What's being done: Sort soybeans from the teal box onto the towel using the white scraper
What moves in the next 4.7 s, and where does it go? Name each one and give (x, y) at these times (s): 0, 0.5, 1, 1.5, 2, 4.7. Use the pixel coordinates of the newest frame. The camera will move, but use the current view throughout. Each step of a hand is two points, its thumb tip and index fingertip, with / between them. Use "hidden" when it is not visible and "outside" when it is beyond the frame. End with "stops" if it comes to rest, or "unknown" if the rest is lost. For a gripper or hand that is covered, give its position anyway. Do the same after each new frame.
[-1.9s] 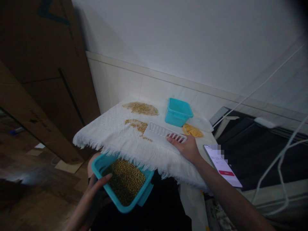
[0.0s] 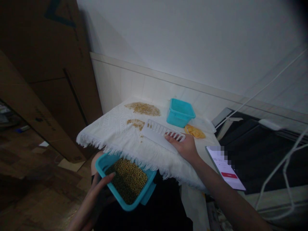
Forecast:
white slotted plastic scraper: (163, 135) (156, 138) (155, 142) (160, 144) (171, 134) (158, 144)
right hand: (164, 137)/(165, 140) (159, 140)/(162, 145) (157, 145)/(159, 151) (163, 146)/(163, 150) (173, 134)/(175, 136) (161, 145)/(163, 147)

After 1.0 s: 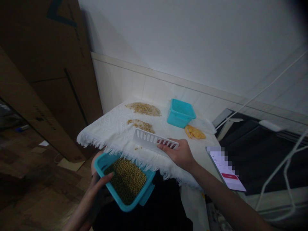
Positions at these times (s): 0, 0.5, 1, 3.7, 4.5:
white slotted plastic scraper: (155, 142) (161, 144) (172, 134) (159, 144) (160, 135)
right hand: (157, 145)/(160, 152) (164, 146)/(164, 150) (174, 134)/(176, 137) (161, 145)/(163, 147) (161, 134)/(163, 137)

